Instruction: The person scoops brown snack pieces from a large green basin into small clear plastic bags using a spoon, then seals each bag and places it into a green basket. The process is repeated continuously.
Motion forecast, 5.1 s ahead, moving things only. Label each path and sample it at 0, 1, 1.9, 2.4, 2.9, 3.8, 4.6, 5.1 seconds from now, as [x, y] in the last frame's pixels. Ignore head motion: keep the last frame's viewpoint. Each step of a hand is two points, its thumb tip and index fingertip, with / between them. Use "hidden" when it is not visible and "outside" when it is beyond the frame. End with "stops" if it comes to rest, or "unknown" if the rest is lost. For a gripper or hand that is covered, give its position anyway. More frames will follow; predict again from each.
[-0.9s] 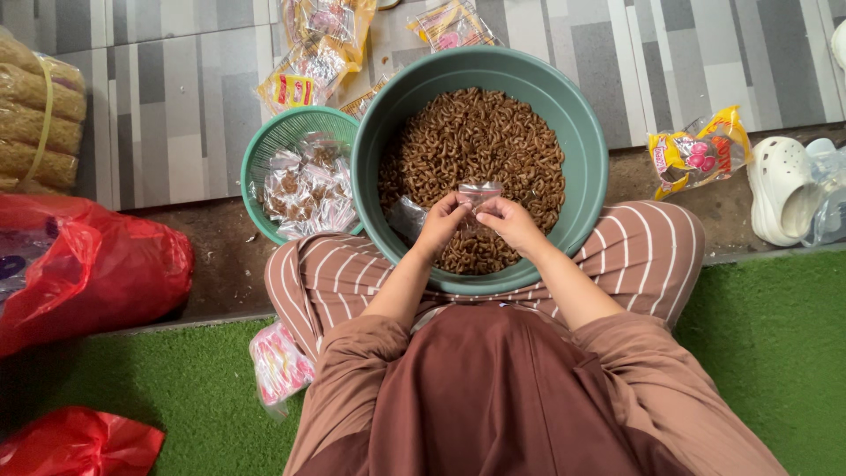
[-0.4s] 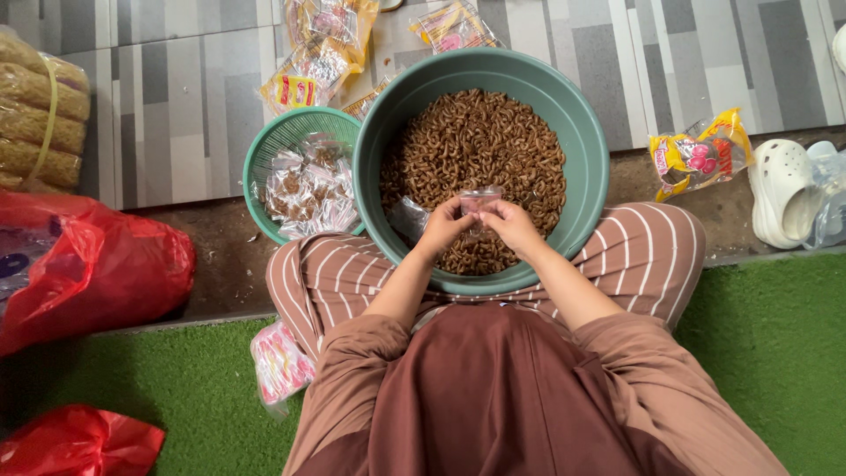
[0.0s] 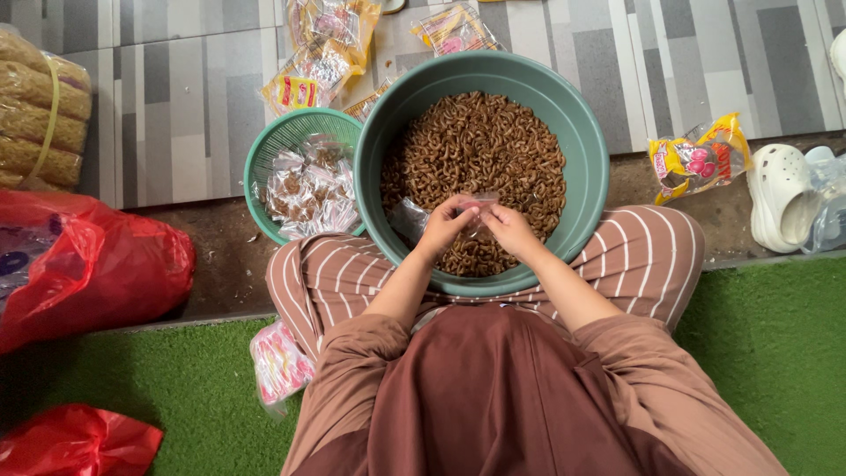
small clear plastic bag filled with snacks: [478, 214] [481, 219] [483, 217] [482, 213] [478, 214] [474, 223] [402, 184] [282, 173]
left hand: [474, 210]/[477, 206] [474, 210]/[472, 217] [472, 209]/[471, 212] [468, 204]/[462, 206] [466, 203]/[466, 205] [475, 214]/[473, 214] [373, 167]/[382, 176] [258, 166]/[252, 163]
right hand: [483, 214]/[474, 216] [489, 209]/[481, 210] [498, 201]/[495, 208] [498, 201]/[498, 199] [493, 207]/[494, 207] [479, 218]/[483, 214] [489, 208]/[493, 209] [480, 222]/[482, 220]

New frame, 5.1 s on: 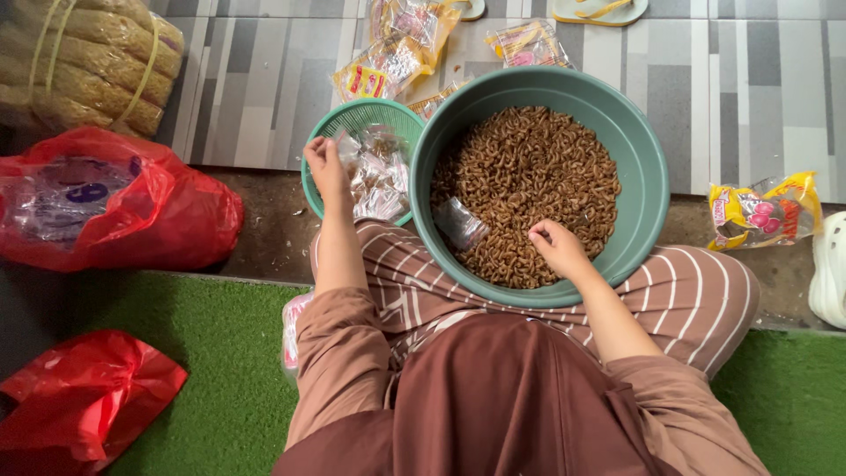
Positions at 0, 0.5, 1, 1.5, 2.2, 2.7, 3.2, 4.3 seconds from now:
small empty clear plastic bag: hidden [466, 230] [508, 236] [529, 227] [521, 228] [521, 225] [523, 221] [490, 209]
left hand: [329, 143]/[323, 139] [475, 223]/[480, 202] [508, 224]/[507, 218] [529, 235]/[517, 236] [518, 239]/[514, 240] [519, 230]/[514, 231] [529, 255]/[531, 243] [506, 212]/[494, 197]
right hand: [531, 236]/[533, 235] [529, 243]/[531, 241] [522, 241]/[521, 239] [528, 241]/[525, 237] [523, 244]/[524, 244] [535, 230]/[533, 227] [535, 238]/[526, 219] [592, 202]/[591, 201]

